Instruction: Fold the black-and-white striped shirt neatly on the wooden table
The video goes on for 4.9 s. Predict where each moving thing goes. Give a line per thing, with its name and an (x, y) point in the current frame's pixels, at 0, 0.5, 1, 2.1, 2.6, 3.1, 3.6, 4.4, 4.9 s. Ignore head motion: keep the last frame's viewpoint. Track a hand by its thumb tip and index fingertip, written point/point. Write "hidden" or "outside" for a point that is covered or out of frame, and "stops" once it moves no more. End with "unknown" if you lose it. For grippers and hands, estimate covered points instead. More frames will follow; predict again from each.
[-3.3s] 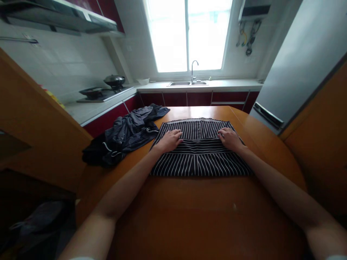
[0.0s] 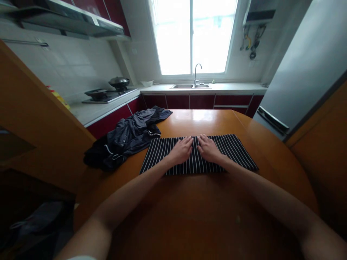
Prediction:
black-and-white striped shirt: (197, 155) (197, 155) (197, 155) (197, 155) (197, 156) (200, 157) (202, 174) (198, 169) (196, 171)
left hand: (189, 147)/(191, 139) (170, 147)/(169, 141) (193, 161)/(193, 150) (162, 177)/(170, 162) (150, 167)/(161, 163) (144, 160)/(152, 155) unknown
right hand: (200, 146)/(199, 137) (222, 143)/(225, 137) (200, 156)/(199, 146) (237, 171)/(229, 158) (248, 162)/(237, 159) (256, 158)/(249, 156) (253, 151)/(256, 152) (203, 154)/(203, 144) (214, 150)/(216, 143)

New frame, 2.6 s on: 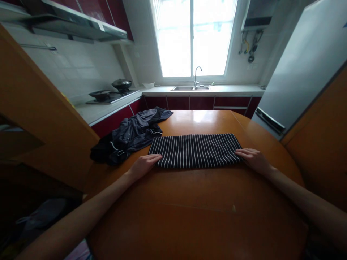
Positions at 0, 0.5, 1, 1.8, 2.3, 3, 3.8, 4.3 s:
black-and-white striped shirt: (196, 151) (198, 150) (201, 166) (197, 161) stops
left hand: (152, 162)/(163, 158) (147, 154)/(154, 150) unknown
right hand: (245, 157)/(234, 155) (251, 152)/(245, 151) (247, 146)/(251, 147) (202, 150)/(202, 141) (212, 147)/(215, 141) (196, 163)/(197, 153) (209, 150)/(211, 143) (235, 147)/(241, 148)

